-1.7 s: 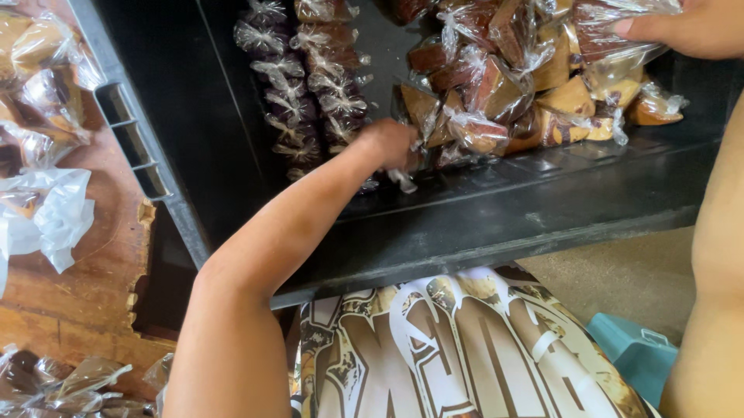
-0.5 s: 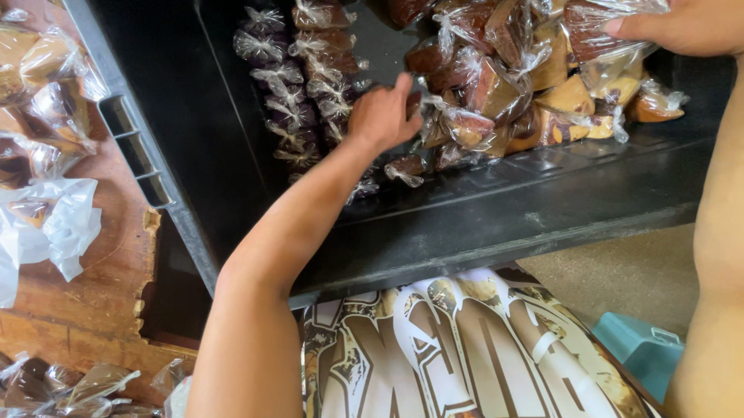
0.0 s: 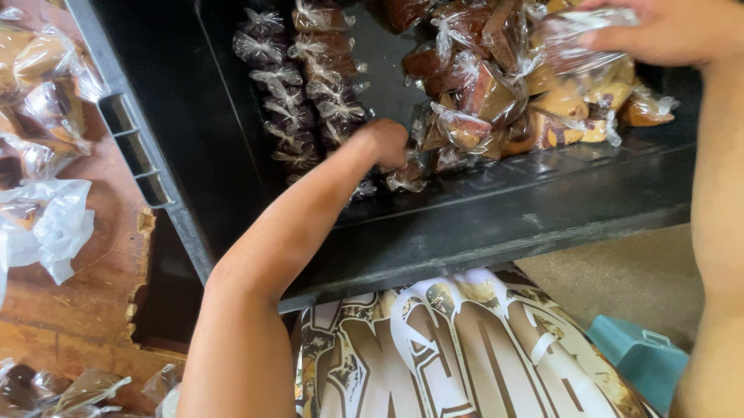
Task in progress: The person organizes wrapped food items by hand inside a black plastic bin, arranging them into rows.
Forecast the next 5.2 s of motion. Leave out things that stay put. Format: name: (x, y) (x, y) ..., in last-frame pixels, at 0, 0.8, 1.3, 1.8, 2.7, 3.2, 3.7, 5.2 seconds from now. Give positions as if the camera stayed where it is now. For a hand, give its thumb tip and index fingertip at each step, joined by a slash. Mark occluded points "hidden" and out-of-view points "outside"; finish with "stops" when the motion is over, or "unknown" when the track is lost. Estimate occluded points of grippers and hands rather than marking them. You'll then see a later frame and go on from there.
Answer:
wrapped brown cake slice: (575, 41) (462, 105) (404, 138) stops
wrapped brown cake slice: hidden (449, 112) (425, 87) (397, 122) stops
wrapped brown cake slice: hidden (437, 65) (437, 65) (437, 65) (449, 56) (427, 41) (404, 30) (402, 73)
left hand: (397, 163)/(389, 154) (408, 140)/(411, 128) (398, 125)/(407, 60) (396, 123)/(400, 107) (390, 95)/(402, 78) (394, 106)/(386, 66) (415, 59)/(394, 1) (386, 68)/(383, 32)
right hand: (583, 44)/(576, 23) (463, 145)/(471, 107) (432, 102)/(430, 68) (477, 135)/(476, 132) (461, 87)/(452, 65) (428, 60)/(431, 41) (421, 21)/(420, 43) (416, 18)/(421, 20)

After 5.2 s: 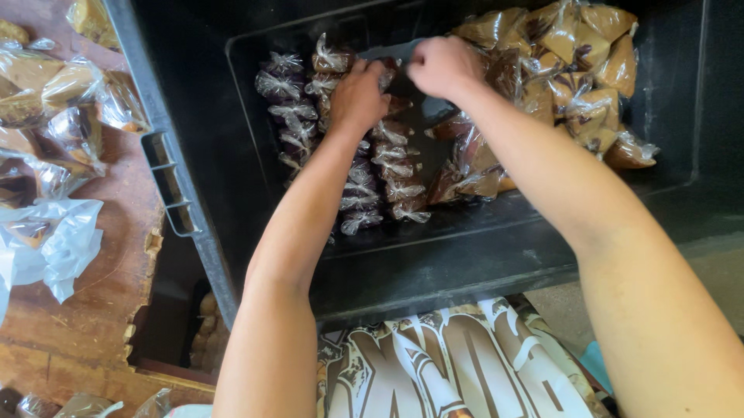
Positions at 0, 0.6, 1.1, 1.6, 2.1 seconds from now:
wrapped brown cake slice: hidden (443, 71) (396, 61) (390, 66) hidden
wrapped brown cake slice: hidden hidden (447, 73) (401, 30) (381, 46)
left hand: (383, 104)/(381, 71) (384, 95)/(386, 53) (393, 79)/(390, 54) (387, 101)/(389, 75) (391, 106)/(396, 83)
right hand: (412, 60)/(416, 62) (442, 70)/(432, 54) (450, 96)/(441, 64) (427, 32)/(435, 24) (407, 40)/(409, 46)

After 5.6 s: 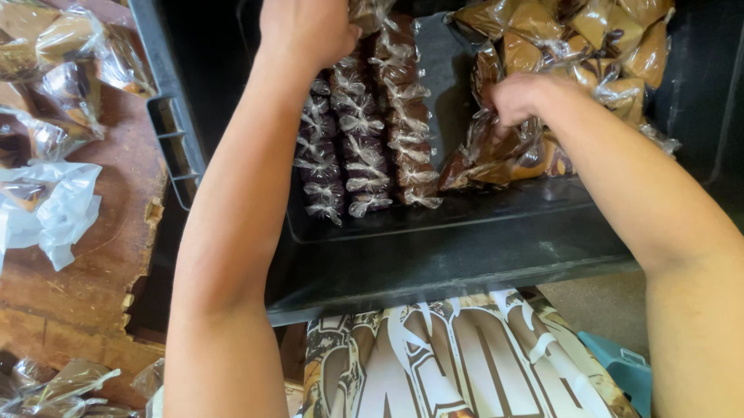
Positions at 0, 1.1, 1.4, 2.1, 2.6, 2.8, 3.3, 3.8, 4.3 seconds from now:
wrapped brown cake slice: hidden (348, 16) (350, 32) stops
wrapped brown cake slice: (488, 79) (360, 43) (349, 60) stops
wrapped brown cake slice: hidden hidden hidden hidden hidden hidden (472, 92) (443, 102) (356, 81)
right hand: (501, 140)/(492, 108) (365, 70)/(364, 32) (406, 45)/(407, 32) (396, 39)/(406, 15) (407, 30)/(414, 17) (447, 43)/(452, 32) (472, 115)/(474, 88) (445, 86)/(429, 84) (409, 70)/(406, 64)

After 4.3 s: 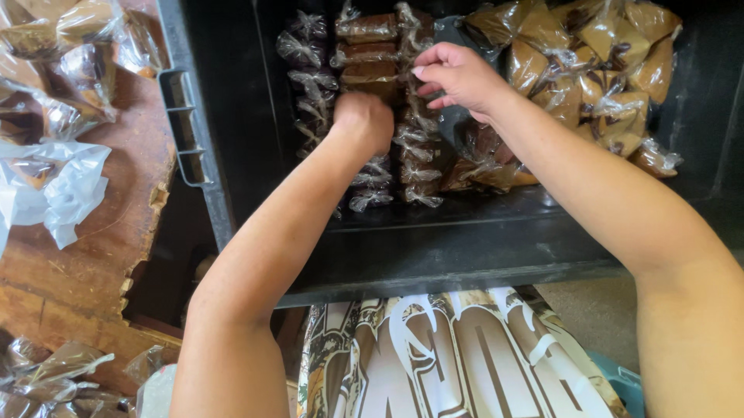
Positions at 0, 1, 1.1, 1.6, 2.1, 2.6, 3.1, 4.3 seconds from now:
wrapped brown cake slice: hidden hidden hidden (475, 141) (632, 68) (587, 119) (561, 121) (535, 90)
wrapped brown cake slice: (491, 176) (491, 176) (491, 176) (491, 176) (487, 183) (498, 176) (451, 191) (448, 190)
left hand: (379, 141)/(375, 115) (395, 100)/(428, 41) (433, 103)/(445, 74) (433, 108)/(434, 74) (464, 193)/(481, 169) (490, 187)/(509, 162) (422, 200)/(447, 191) (452, 167)/(467, 133)
right hand: (420, 73)/(417, 67) (462, 111)/(461, 94) (481, 136)/(466, 112) (477, 151)/(474, 129) (630, 51)/(579, 57) (577, 96)/(567, 90) (548, 94)/(546, 96) (523, 114)/(528, 93)

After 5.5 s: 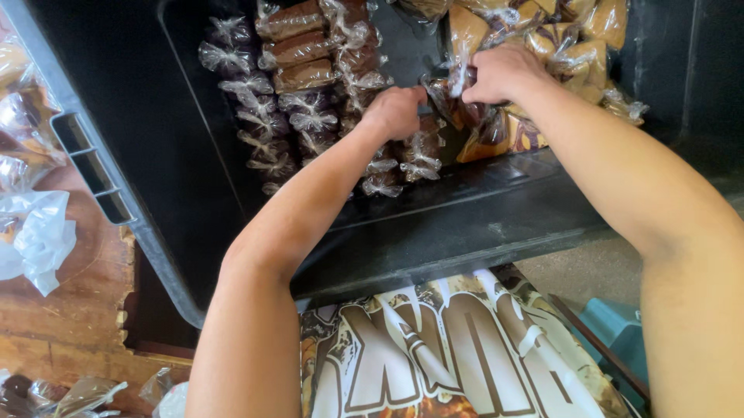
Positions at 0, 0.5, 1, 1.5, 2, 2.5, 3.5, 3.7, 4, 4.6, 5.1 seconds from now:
wrapped reddish-brown cake slice: (456, 93) (420, 106) (423, 108) (416, 110) stops
wrapped brown cake slice: (423, 7) (433, 12) (422, 25) (420, 73) (424, 87) (422, 86) stops
wrapped yellow cake slice: hidden hidden hidden hidden (462, 39) (462, 39) (417, 53) stops
wrapped yellow cake slice: hidden hidden hidden outside outside outside outside (445, 24) (424, 34) (420, 40) (420, 38)
left hand: (411, 120)/(421, 100) (404, 109)/(407, 91) (416, 106)/(414, 92) (408, 96)/(408, 48) (413, 94)/(409, 77) (437, 126)/(418, 83) (411, 52)/(403, 44) (419, 56)/(402, 20) (409, 39)/(407, 17) (420, 56)/(407, 28) (415, 58)/(408, 28)
right hand: (463, 100)/(479, 71) (442, 44)/(438, 20) (437, 43)/(432, 7) (436, 81)/(423, 64) (470, 98)/(466, 92) (503, 111)/(504, 90) (482, 19)/outside (453, 10)/outside (444, 45)/(450, 3) (491, 100)/(477, 77) (499, 76)/(478, 64)

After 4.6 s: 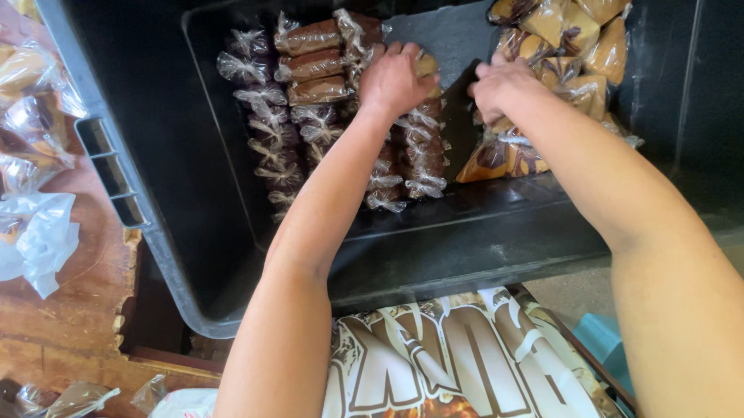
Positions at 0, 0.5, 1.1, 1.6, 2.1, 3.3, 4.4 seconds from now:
wrapped yellow cake slice: (485, 99) (489, 102) (458, 19) (425, 41) (425, 39) hidden (409, 51)
wrapped marble cake slice: (520, 46) (520, 46) (520, 46) (493, 65) (493, 74) (426, 27) (402, 25)
left hand: (424, 80)/(412, 54) (419, 82)/(413, 53) (459, 43)/outside (420, 49)/(416, 18) (429, 53)/(408, 17) (419, 74)/(403, 27) (387, 60)/(378, 29)
right hand: (492, 123)/(478, 100) (500, 100)/(480, 88) (484, 34)/(477, 26) (514, 84)/(491, 41) (492, 78)/(494, 52) (438, 3)/outside outside

